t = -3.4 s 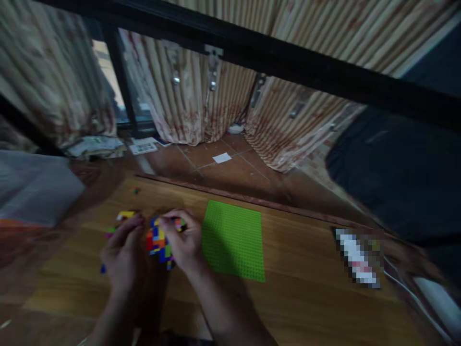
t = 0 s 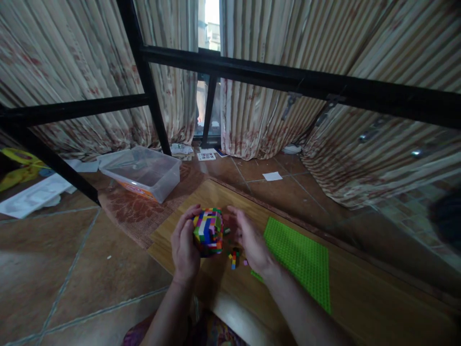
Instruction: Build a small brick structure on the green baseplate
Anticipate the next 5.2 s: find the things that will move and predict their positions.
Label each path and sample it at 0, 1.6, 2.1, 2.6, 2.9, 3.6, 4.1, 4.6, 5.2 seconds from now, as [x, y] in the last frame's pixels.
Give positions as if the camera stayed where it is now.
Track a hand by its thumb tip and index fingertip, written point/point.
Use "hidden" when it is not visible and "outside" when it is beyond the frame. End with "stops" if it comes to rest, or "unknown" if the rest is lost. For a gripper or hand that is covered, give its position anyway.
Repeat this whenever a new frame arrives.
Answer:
multicolored toy brick structure: [208, 231] hidden [231, 231] [256, 233] [252, 234] [238, 240] [238, 237] [236, 233] [232, 233]

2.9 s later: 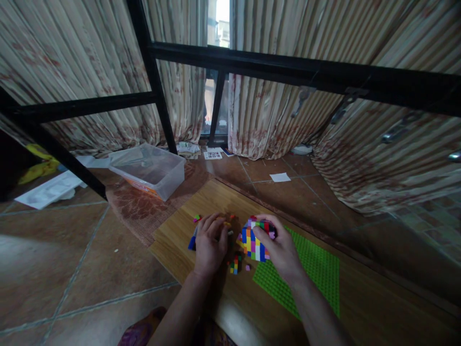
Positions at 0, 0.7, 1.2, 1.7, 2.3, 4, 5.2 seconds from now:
multicolored toy brick structure: [256, 239] [240, 245] [240, 241] [238, 236] [234, 236] [221, 241] [218, 243]
left hand: [227, 227]/[229, 220] [226, 218]/[242, 229] [227, 216]/[238, 216] [224, 217]/[229, 213] [220, 217]/[228, 211] unknown
right hand: [255, 229]/[257, 220] [237, 234]/[237, 225] [239, 232]/[238, 221] [263, 222]/[260, 220] [256, 225]/[252, 218] [236, 219]/[231, 211] [243, 217]/[239, 213]

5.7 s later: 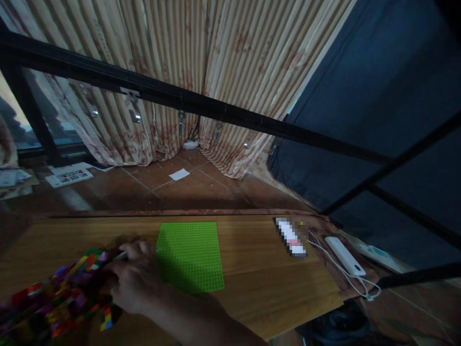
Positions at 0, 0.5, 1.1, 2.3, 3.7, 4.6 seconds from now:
multicolored toy brick structure: [61, 293] [84, 292] [61, 306] [118, 267] [86, 300] [103, 288]
right hand: [105, 283]/[103, 270] [108, 256]/[102, 252] [79, 279]/[72, 260] [125, 242]/[127, 238] [100, 268]/[95, 273] [123, 261]/[118, 261]

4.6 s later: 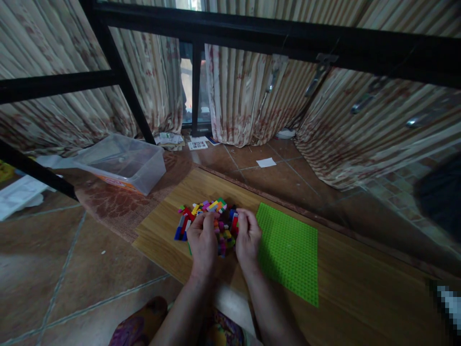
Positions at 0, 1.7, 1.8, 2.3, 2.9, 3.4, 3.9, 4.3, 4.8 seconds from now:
left hand: [213, 214]/[219, 216] [212, 218]/[220, 217] [213, 214]/[222, 215] [216, 216]/[225, 222] [218, 218]/[226, 223] [213, 217]/[223, 223] [219, 216]/[229, 215] [234, 220]/[232, 221] [222, 224]/[221, 215]
right hand: [243, 215]/[236, 212] [210, 231]/[222, 208] [215, 223]/[219, 210] [237, 221]/[229, 221] [259, 223]/[252, 222] [255, 227]/[249, 223] [230, 225]/[225, 212] [238, 225]/[230, 216] [248, 221]/[234, 213]

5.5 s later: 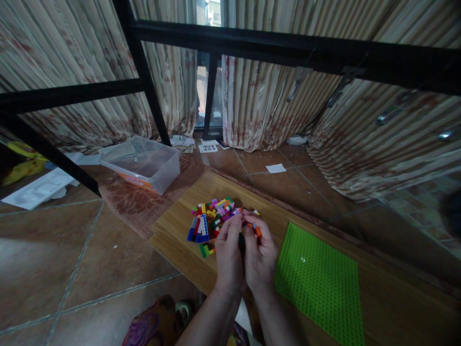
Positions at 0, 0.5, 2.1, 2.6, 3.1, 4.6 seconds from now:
multicolored toy brick structure: [247, 234] [246, 240] [240, 229] [236, 216] [239, 222] [238, 236]
left hand: [239, 219]/[244, 216] [245, 224]/[243, 224] [232, 219]/[232, 215] [233, 213]/[231, 218] [226, 211]/[236, 212] [233, 214]/[239, 218]
right hand: [249, 226]/[244, 218] [253, 229]/[250, 222] [253, 213]/[251, 210] [238, 210]/[235, 205] [259, 211]/[250, 207] [245, 245]/[243, 217]

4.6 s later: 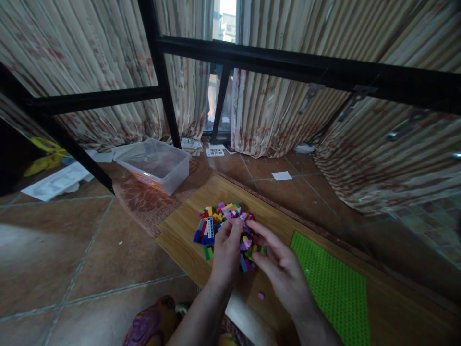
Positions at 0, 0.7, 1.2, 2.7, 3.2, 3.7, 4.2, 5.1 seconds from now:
multicolored toy brick structure: [245, 240] [266, 253] [254, 236] [243, 222] [245, 220] [250, 225] [253, 234] [252, 240]
left hand: [241, 219]/[246, 223] [258, 232]/[269, 228] [247, 231]/[257, 225] [239, 214]/[242, 210] [241, 214]/[243, 209] [250, 215]/[256, 224] [249, 220]/[255, 231] [249, 222]/[253, 237]
right hand: [252, 250]/[251, 222] [267, 230]/[263, 221] [260, 222]/[255, 218] [250, 212]/[243, 209] [251, 215]/[247, 212] [251, 218]/[246, 220] [259, 221]/[250, 229] [258, 224]/[251, 233]

